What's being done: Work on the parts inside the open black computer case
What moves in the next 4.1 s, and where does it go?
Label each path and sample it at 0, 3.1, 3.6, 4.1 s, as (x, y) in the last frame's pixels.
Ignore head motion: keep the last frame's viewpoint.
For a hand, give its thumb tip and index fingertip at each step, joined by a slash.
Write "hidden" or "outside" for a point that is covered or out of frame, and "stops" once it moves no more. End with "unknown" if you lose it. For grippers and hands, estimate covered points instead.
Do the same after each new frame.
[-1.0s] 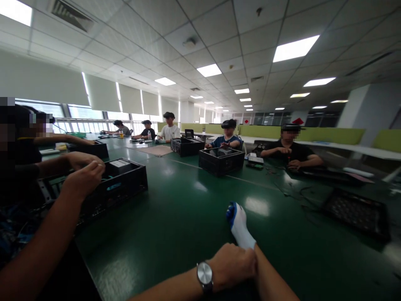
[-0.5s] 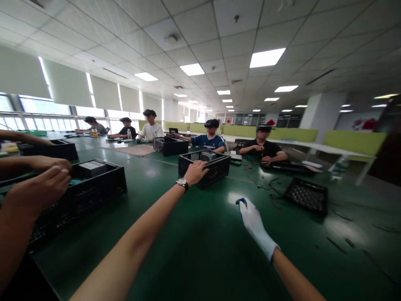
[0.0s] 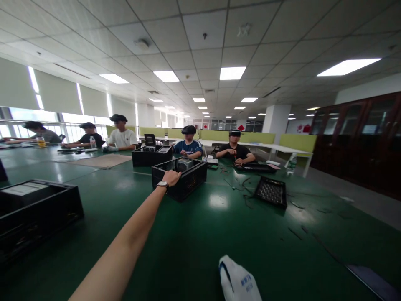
open black computer case: (180, 177) outside stops
left hand: (183, 180)/(182, 175) (133, 228)/(132, 221) (205, 255)/(201, 249) (207, 262)/(206, 268)
right hand: (222, 263)/(218, 256) (145, 220)/(146, 215) unknown

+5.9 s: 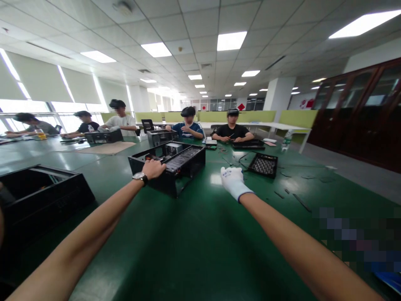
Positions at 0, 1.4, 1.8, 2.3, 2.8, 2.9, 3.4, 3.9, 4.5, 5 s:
open black computer case with long drive rack: (169, 166) (157, 223) (157, 223) (157, 223) (148, 205) (118, 191) (88, 189) stops
open black computer case: (160, 138) (160, 138) (160, 138) (160, 138) (160, 138) (160, 138) (160, 138) (160, 138) (160, 138) (181, 163)
left hand: (171, 168)/(168, 167) (143, 211)/(150, 191) (150, 210)/(158, 197) (166, 229)/(179, 209) (93, 264)/(129, 228) (77, 212)/(107, 198) (186, 244)/(183, 242) (189, 213)/(194, 212) (185, 195)/(189, 186) (181, 160)/(177, 158)
right hand: (223, 178)/(224, 172) (165, 220)/(158, 215) (179, 212)/(169, 212) unknown

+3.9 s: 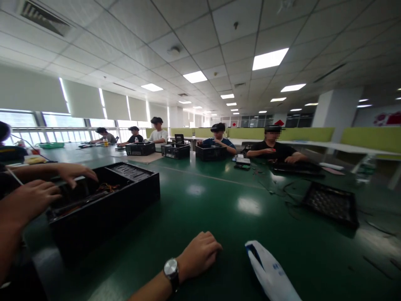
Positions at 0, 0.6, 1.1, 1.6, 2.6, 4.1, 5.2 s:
open black computer case: (211, 153) (211, 153) (213, 183) outside (238, 273) (149, 207) hidden
open black computer case with teal fan: (175, 151) (175, 151) (175, 151) (175, 151) (175, 151) (175, 151) (212, 171)
left hand: (213, 252)/(221, 252) (210, 223)/(216, 213) (208, 178)/(204, 175) outside/(283, 299) (200, 274)/(242, 290) (127, 235)/(158, 207) (211, 174)/(208, 169)
right hand: (252, 256)/(249, 244) (245, 275)/(241, 257) (240, 300)/(235, 266) (322, 236)/(296, 217) (230, 274)/(221, 261) (184, 192)/(188, 186) unknown

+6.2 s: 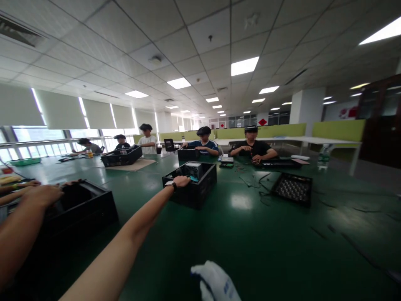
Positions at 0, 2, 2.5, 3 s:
open black computer case with teal fan: (190, 182) (184, 269) (171, 240) (132, 193)
left hand: (193, 187)/(192, 183) (188, 258)/(202, 230) (165, 286)/(194, 258) (158, 221)/(170, 212)
right hand: (204, 274)/(196, 264) (252, 222)/(245, 215) unknown

